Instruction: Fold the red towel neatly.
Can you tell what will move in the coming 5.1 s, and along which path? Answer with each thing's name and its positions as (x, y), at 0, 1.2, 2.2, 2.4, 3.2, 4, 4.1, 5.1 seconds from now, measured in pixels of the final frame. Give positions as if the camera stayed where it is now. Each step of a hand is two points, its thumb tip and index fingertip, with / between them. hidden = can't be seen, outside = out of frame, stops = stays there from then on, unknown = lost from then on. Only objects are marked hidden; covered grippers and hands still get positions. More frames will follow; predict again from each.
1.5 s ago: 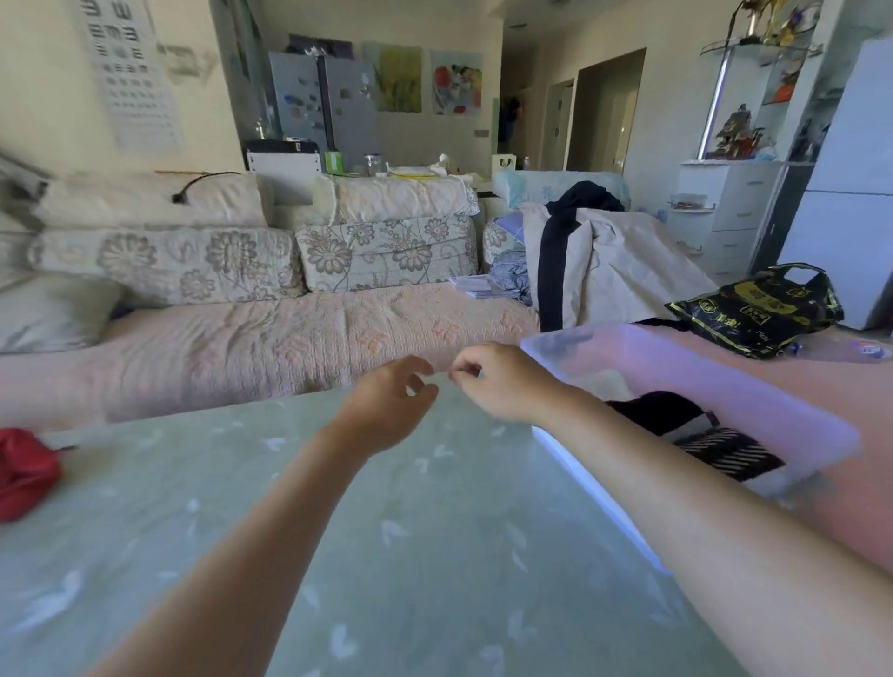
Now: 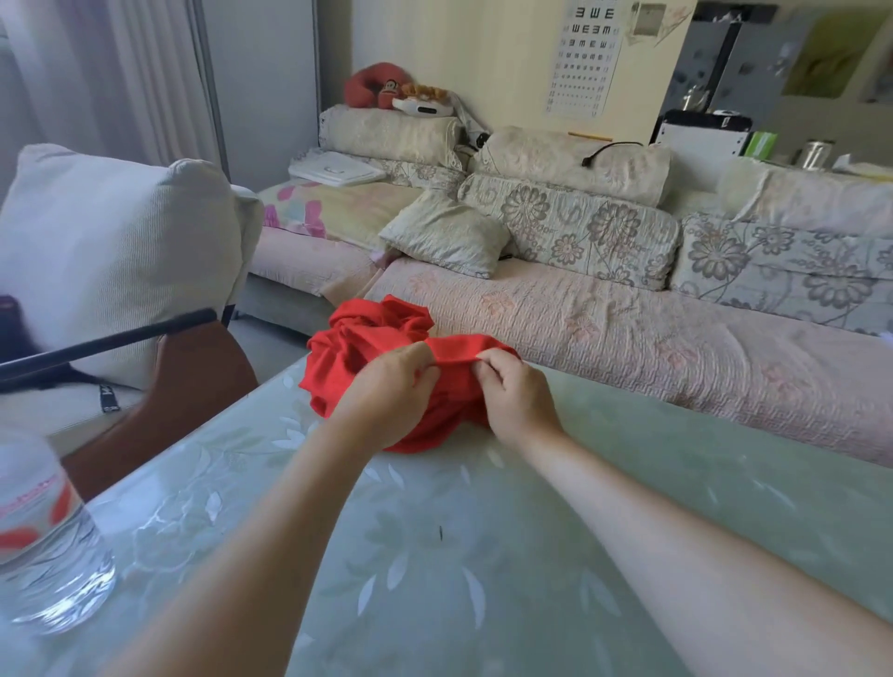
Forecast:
red fringed towel: (449, 391) outside outside outside outside outside outside outside
left hand: (433, 370)/(432, 372) (741, 656)/(746, 616) outside/(758, 615) outside/(764, 637) outside (706, 572)/(723, 566) (647, 575)/(648, 559) (812, 671)/(818, 606)
right hand: (479, 363)/(470, 371) outside/(794, 615) outside outside outside outside outside outside

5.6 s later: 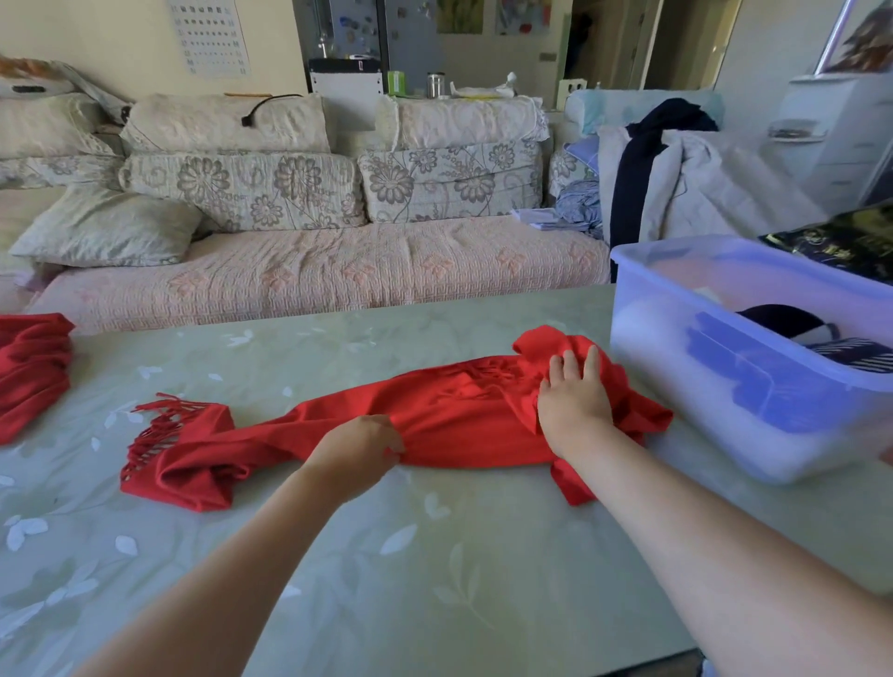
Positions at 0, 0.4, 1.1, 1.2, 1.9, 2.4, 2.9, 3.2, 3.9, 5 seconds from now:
red fringed towel: (453, 416) (453, 396) (440, 428) (445, 431) (385, 500) (391, 462) (377, 468) (365, 469) (346, 444) (335, 459)
left hand: (394, 456)/(405, 452) (421, 423)/(427, 419) (344, 516)/(341, 493) (293, 527)/(304, 495) (159, 521)/(197, 520) (114, 507)/(155, 502) (79, 512)/(114, 506) (146, 476)/(158, 488) (56, 468)/(99, 412) (129, 518)/(102, 478)
right hand: (557, 406)/(548, 371) (441, 468)/(417, 420) (357, 532)/(337, 508) (359, 505)/(330, 508) (295, 470)/(269, 481) (249, 481)/(243, 474) (239, 474)/(232, 468) (245, 409)/(242, 410) (231, 449)/(224, 390) (173, 514)/(198, 457)

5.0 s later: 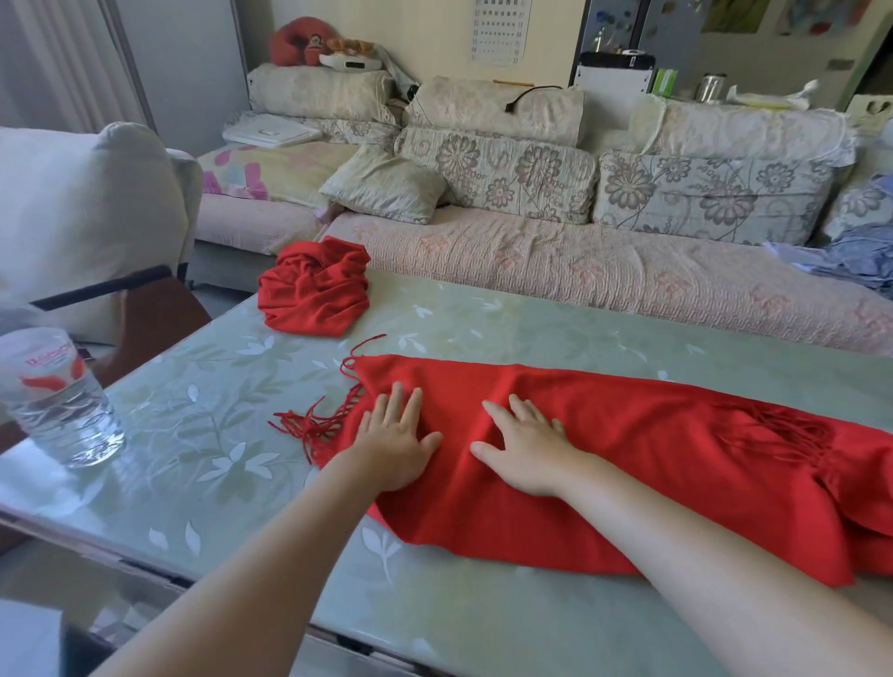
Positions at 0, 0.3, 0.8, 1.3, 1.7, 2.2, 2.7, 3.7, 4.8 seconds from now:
red fringed towel: (628, 454) (581, 448) (584, 485) (614, 458) (646, 448) (678, 466) (704, 487) (729, 513) (634, 484)
left hand: (436, 431)/(414, 390) (385, 400)/(353, 359) (492, 401)/(500, 384) (795, 543)/(782, 513) (756, 519)/(757, 497) (879, 552)/(861, 539) outside (762, 424)/(754, 405) (575, 456)/(561, 408)
right hand: (473, 443)/(486, 401) (451, 428)/(469, 390) (535, 424)/(532, 399) (853, 510)/(827, 489) outside outside outside (789, 447)/(781, 410) (674, 462)/(670, 421)

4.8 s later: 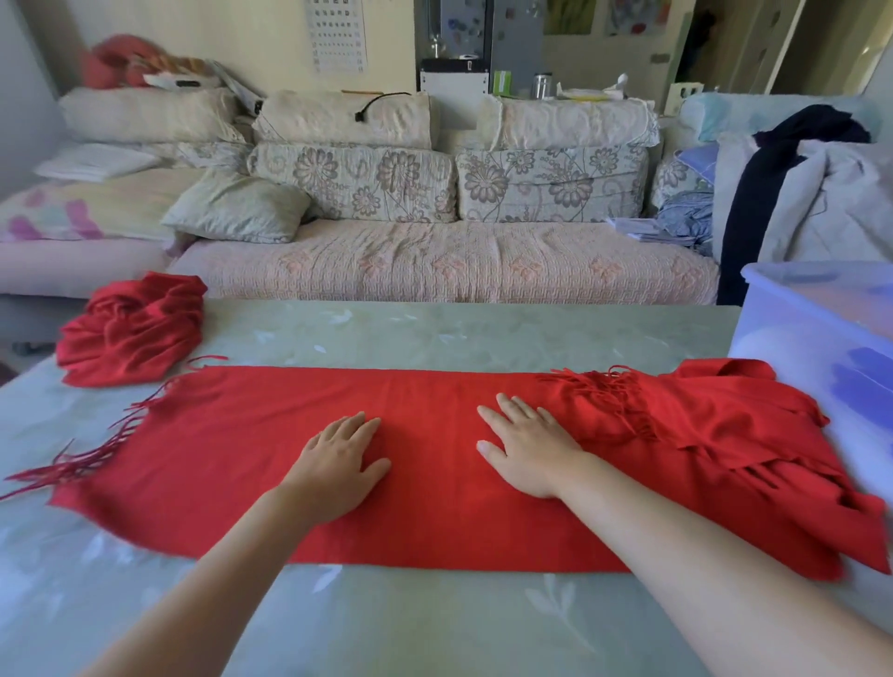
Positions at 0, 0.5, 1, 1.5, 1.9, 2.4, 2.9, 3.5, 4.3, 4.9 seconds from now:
red fringed towel: (453, 468) (377, 436) (267, 481) (335, 468) (509, 478) (577, 479) (585, 476) (588, 470) (568, 476) (509, 444)
left hand: (389, 455)/(379, 411) (181, 477)/(158, 442) (91, 482)/(69, 469) (156, 424)/(165, 416) (417, 416)/(416, 419) (541, 467)/(550, 444) (450, 503)/(440, 444) (431, 460)/(418, 430) (413, 413)/(400, 381) (346, 455)/(326, 440)
right hand: (479, 440)/(481, 401) (189, 464)/(196, 428) (174, 389)/(144, 381) (267, 369)/(249, 373) (473, 374)/(446, 372) (562, 409)/(526, 389) (539, 454)/(564, 420) (542, 461)/(562, 466) (502, 393)/(515, 359) (362, 381)/(336, 385)

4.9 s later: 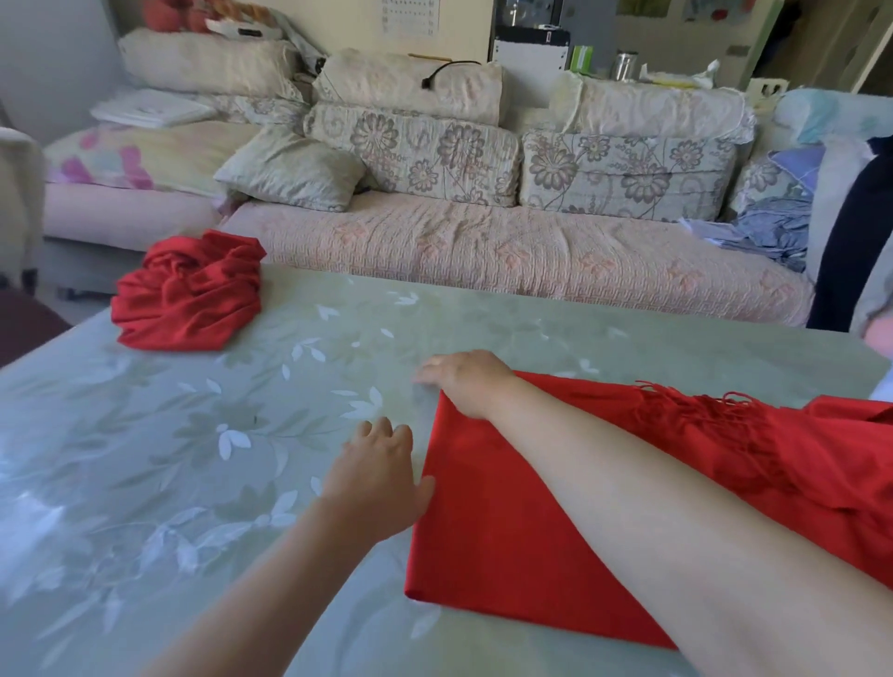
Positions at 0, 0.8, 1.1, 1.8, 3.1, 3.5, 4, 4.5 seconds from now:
red fringed towel: (621, 475) (538, 501) (467, 487) (455, 477) (538, 495) (557, 490) (582, 492) (584, 485)
left hand: (436, 466)/(409, 444) (401, 455)/(437, 429) (277, 447)/(308, 421) (319, 443)/(305, 417) (597, 427)/(580, 412) (611, 439)/(600, 377) (650, 422)/(644, 414) (665, 420)/(653, 389)
right hand: (445, 378)/(412, 378) (435, 335)/(426, 338) (360, 336)/(348, 345) (348, 387)/(340, 364) (749, 393)/(743, 371) (762, 361)/(741, 347) (671, 424)/(635, 412) (769, 393)/(748, 388)

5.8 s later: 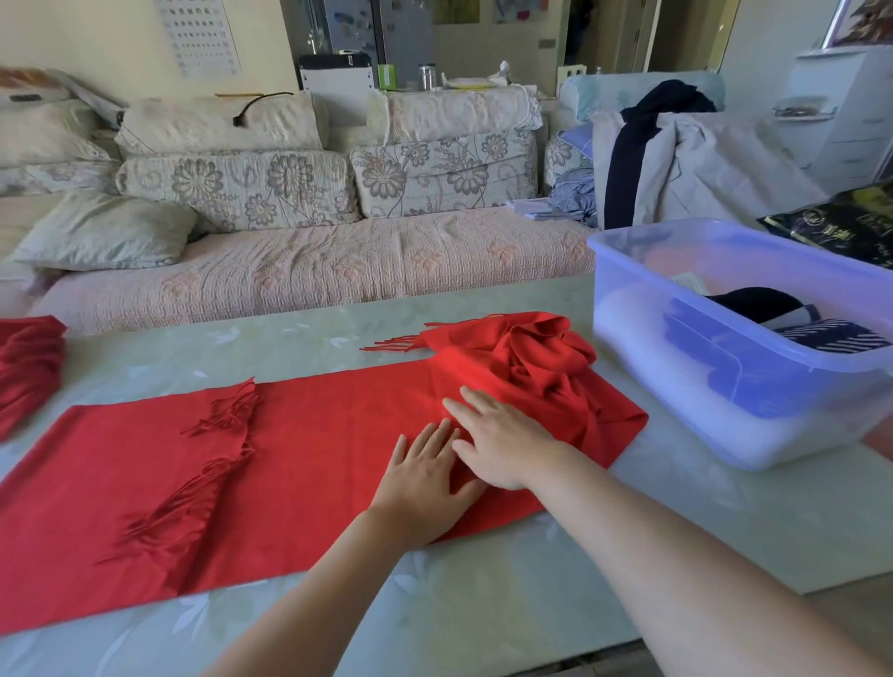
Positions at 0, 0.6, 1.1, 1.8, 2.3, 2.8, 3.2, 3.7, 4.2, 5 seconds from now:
red fringed towel: (335, 461) (331, 463) (321, 469) (262, 473) (196, 494) (250, 482) (371, 450) (433, 438) stops
left hand: (482, 474)/(459, 423) (424, 439)/(403, 402) (366, 429)/(355, 398) outside outside (37, 483)/(55, 479) (258, 422)/(255, 435) (425, 431)/(419, 439) (335, 463)/(343, 429) (318, 510)/(330, 453)
right hand: (453, 438)/(448, 394) (448, 406)/(452, 372) (380, 406)/(387, 382) (108, 441)/(89, 432) (62, 425)/(44, 436) (180, 368)/(166, 379) (355, 340)/(340, 348) (456, 363)/(425, 355) (425, 405)/(420, 388) (442, 458)/(426, 426)

